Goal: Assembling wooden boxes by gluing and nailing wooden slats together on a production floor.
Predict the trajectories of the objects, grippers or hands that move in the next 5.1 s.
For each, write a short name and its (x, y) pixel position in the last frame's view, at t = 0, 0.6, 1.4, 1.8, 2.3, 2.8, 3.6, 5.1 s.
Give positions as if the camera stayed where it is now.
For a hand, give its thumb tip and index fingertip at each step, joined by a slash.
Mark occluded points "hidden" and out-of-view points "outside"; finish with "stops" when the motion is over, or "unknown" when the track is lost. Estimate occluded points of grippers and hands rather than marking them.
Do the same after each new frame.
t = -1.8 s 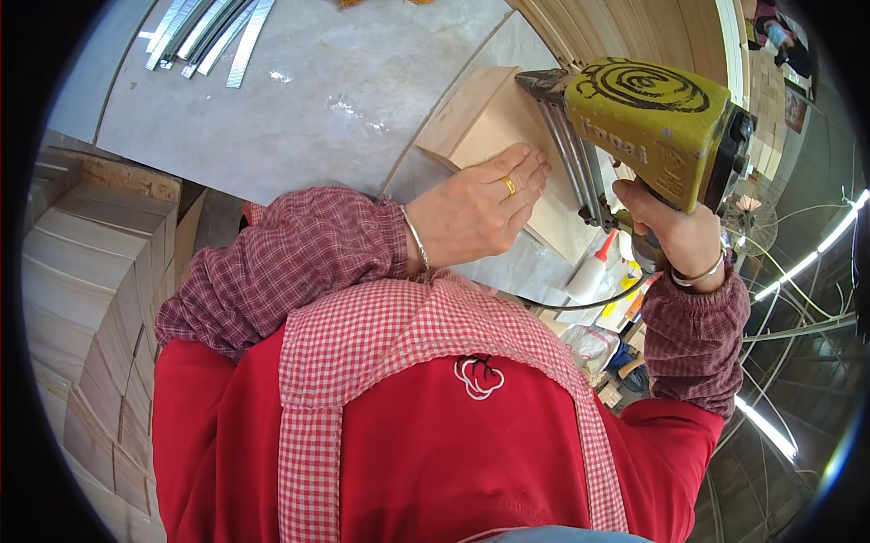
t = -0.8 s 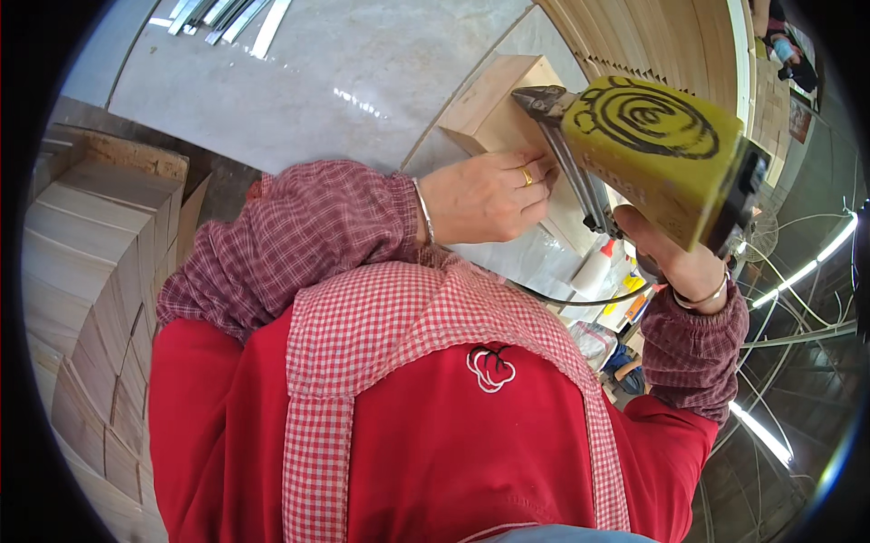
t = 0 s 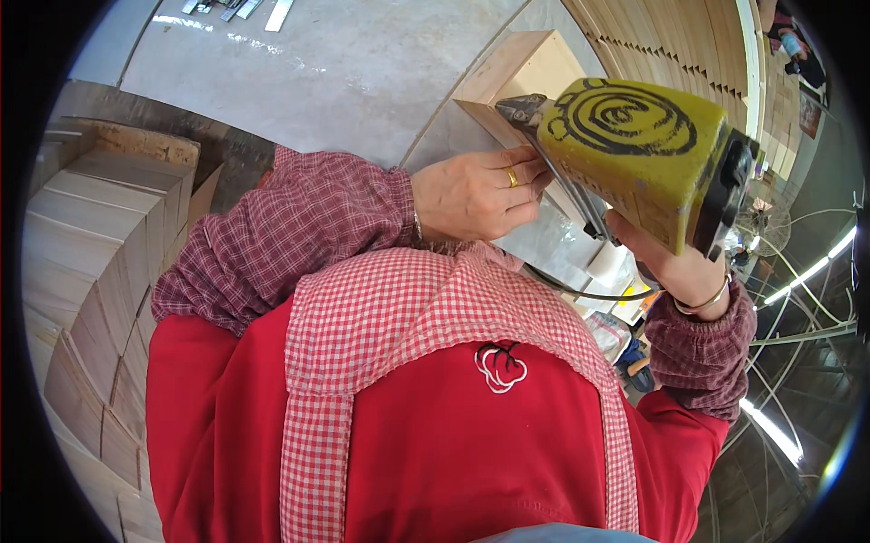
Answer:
yellow pneumatic nail gun: (628, 160) (688, 222) (656, 261) (647, 248) (654, 257) (668, 285) stops
assembled wooden box: (527, 98) (535, 86) (537, 113) (546, 124) (546, 127) (591, 156) (625, 166) (562, 124)
left hand: (522, 201)/(538, 193) (525, 115)/(565, 95) (488, 137)/(553, 146) (496, 150)/(552, 155) (494, 148)/(557, 159) (492, 151)/(576, 136) (484, 138)/(604, 100) (504, 170)/(586, 141)
right hand: (623, 226)/(623, 177) (667, 246)/(671, 241) (641, 264)/(654, 271) (632, 249)/(646, 260) (638, 249)/(657, 249) (612, 234)/(639, 218) (632, 255)/(661, 241) (591, 153)/(598, 155)

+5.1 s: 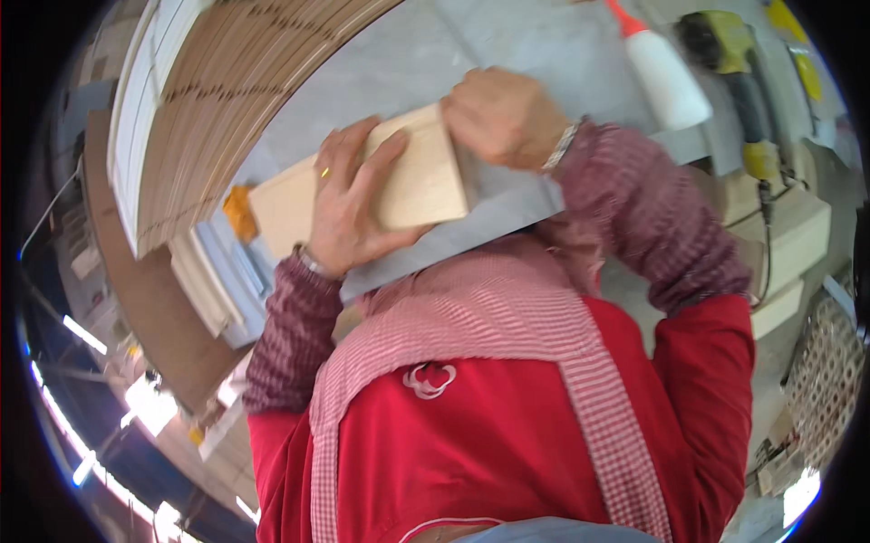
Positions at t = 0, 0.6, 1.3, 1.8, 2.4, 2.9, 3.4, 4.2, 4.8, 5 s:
red-handled pliers: hidden hidden outside (655, 74) (508, 170) (486, 160) (482, 164) (484, 161) (525, 79) (543, 110)
right hand: (451, 117)/(447, 114) outside unknown

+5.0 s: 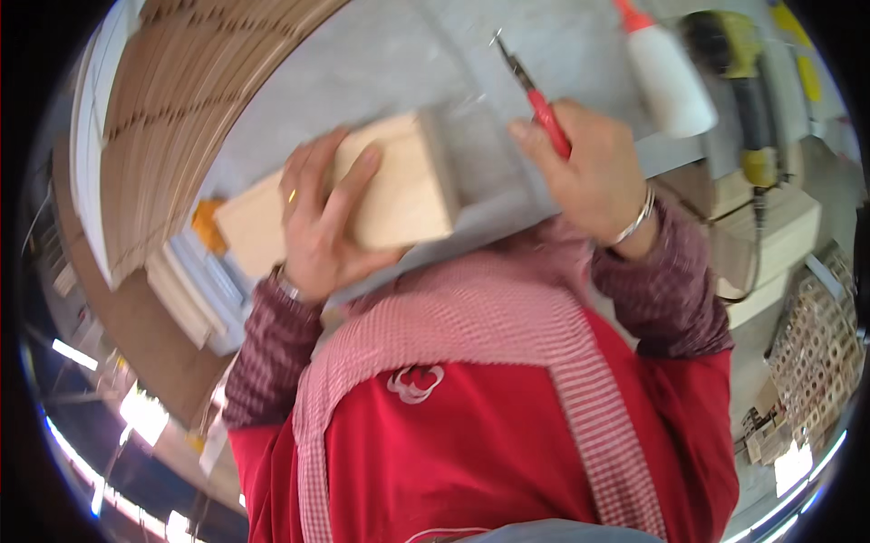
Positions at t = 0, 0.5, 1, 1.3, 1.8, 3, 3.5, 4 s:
yellow pneumatic nail gun: (741, 79) (741, 79) (741, 79) (736, 89) (739, 74) (612, 140) (640, 190) (617, 176)
assembled wooden box: (340, 193) (334, 211) (336, 188) (332, 172) (327, 172) (326, 213) (323, 218) (321, 209)
red-handled pliers: (541, 109) hidden outside outside stops
left hand: (411, 238)/(383, 149) (401, 238)/(379, 155) (392, 219)/(376, 131) (364, 192)/(366, 97) (364, 191)/(366, 95) (418, 223)/(374, 121) (402, 180)/(380, 132) (399, 178)/(381, 134)
right hand: (522, 126)/(551, 136) outside outside (727, 102)/(739, 81) (732, 100)/(752, 73) (644, 267)/(647, 201) (618, 330)/(617, 256) (584, 330)/(583, 250)

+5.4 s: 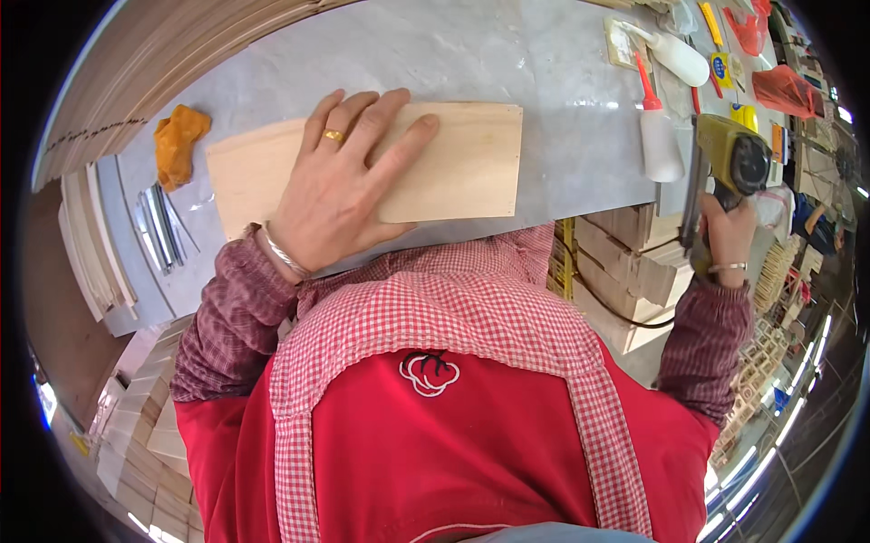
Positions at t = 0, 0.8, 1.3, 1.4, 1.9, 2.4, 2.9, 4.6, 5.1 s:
yellow pneumatic nail gun: (725, 170) (697, 121) (702, 141) stops
assembled wooden box: (367, 166) (360, 196) (161, 168) (178, 160) (148, 167) (163, 476) (218, 496) hidden (187, 492)
left hand: (409, 198)/(433, 127) (390, 222)/(420, 218) (104, 295)/(107, 183) (90, 277)/(101, 176) (107, 369)/(67, 351) (228, 485)/(222, 497) (255, 496)/(247, 505) unknown
right hand: (706, 197)/(711, 195) (682, 138)/(710, 135) (619, 124)/(632, 85) (534, 147)/(527, 88) (286, 213)/(277, 175) (167, 396)/(145, 366) (268, 288)/(259, 272) unknown

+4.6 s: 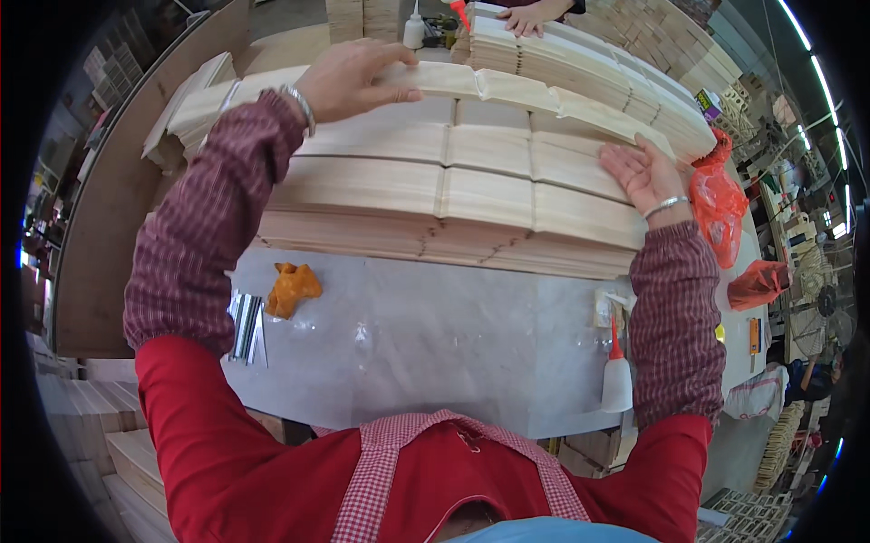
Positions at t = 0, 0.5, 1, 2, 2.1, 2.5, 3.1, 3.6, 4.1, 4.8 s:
grooved foldable wooden slat: (496, 90) (486, 113) (432, 216) (464, 367) (466, 367) (444, 370) (412, 375) (423, 357) (414, 363) (409, 366)
left hand: (413, 97)/(404, 68) (404, 205)/(373, 178) (223, 218)/(244, 189) (242, 323)/(251, 317) (243, 323)/(251, 317) (262, 342)/(263, 334) (295, 350)/(287, 336) (355, 365)/(336, 333) (352, 373)/(343, 326) (360, 382)/(349, 332)
right hand: (636, 134)/(617, 141) (695, 186)/(694, 174) (711, 279)/(701, 273) (594, 360)/(595, 357) (583, 356)/(588, 354) (556, 347)/(563, 328) (508, 351)/(494, 319) (465, 372)/(442, 336) (431, 383)/(421, 341) (433, 386)/(423, 344)

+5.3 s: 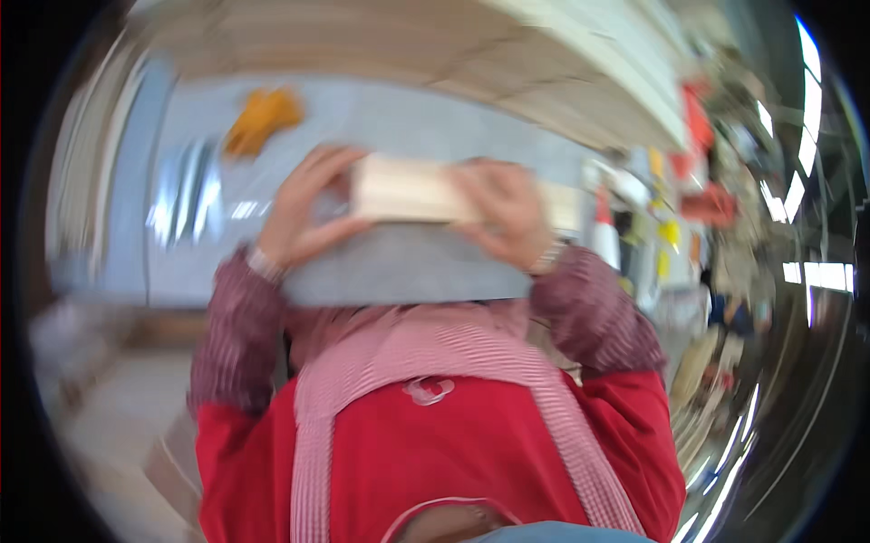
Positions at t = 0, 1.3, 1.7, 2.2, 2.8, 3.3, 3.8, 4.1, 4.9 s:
yellow pneumatic nail gun: (631, 231) (615, 227) (616, 223) (670, 208) (597, 155) (589, 153) (607, 171) (608, 187) (630, 194)
grooved foldable wooden slat: (455, 193) (433, 184) (430, 189) (455, 193) (458, 210) (462, 215) (457, 208) (438, 190) (455, 193)
left hand: (368, 225)/(369, 161) (326, 211)/(316, 144) (324, 216)/(311, 149) (376, 215)/(374, 149) (409, 231)/(416, 163) (418, 235)/(426, 171) (411, 228)/(418, 163) (406, 223)/(412, 156) (417, 214)/(417, 161)
right hand: (457, 224)/(457, 170) (611, 251)/(626, 242) (604, 246)/(620, 236) (655, 240)/(655, 242) (589, 247)/(598, 250) (584, 246)/(592, 248) (596, 255)/(581, 216) (592, 279)/(573, 235) (614, 267)/(604, 232)

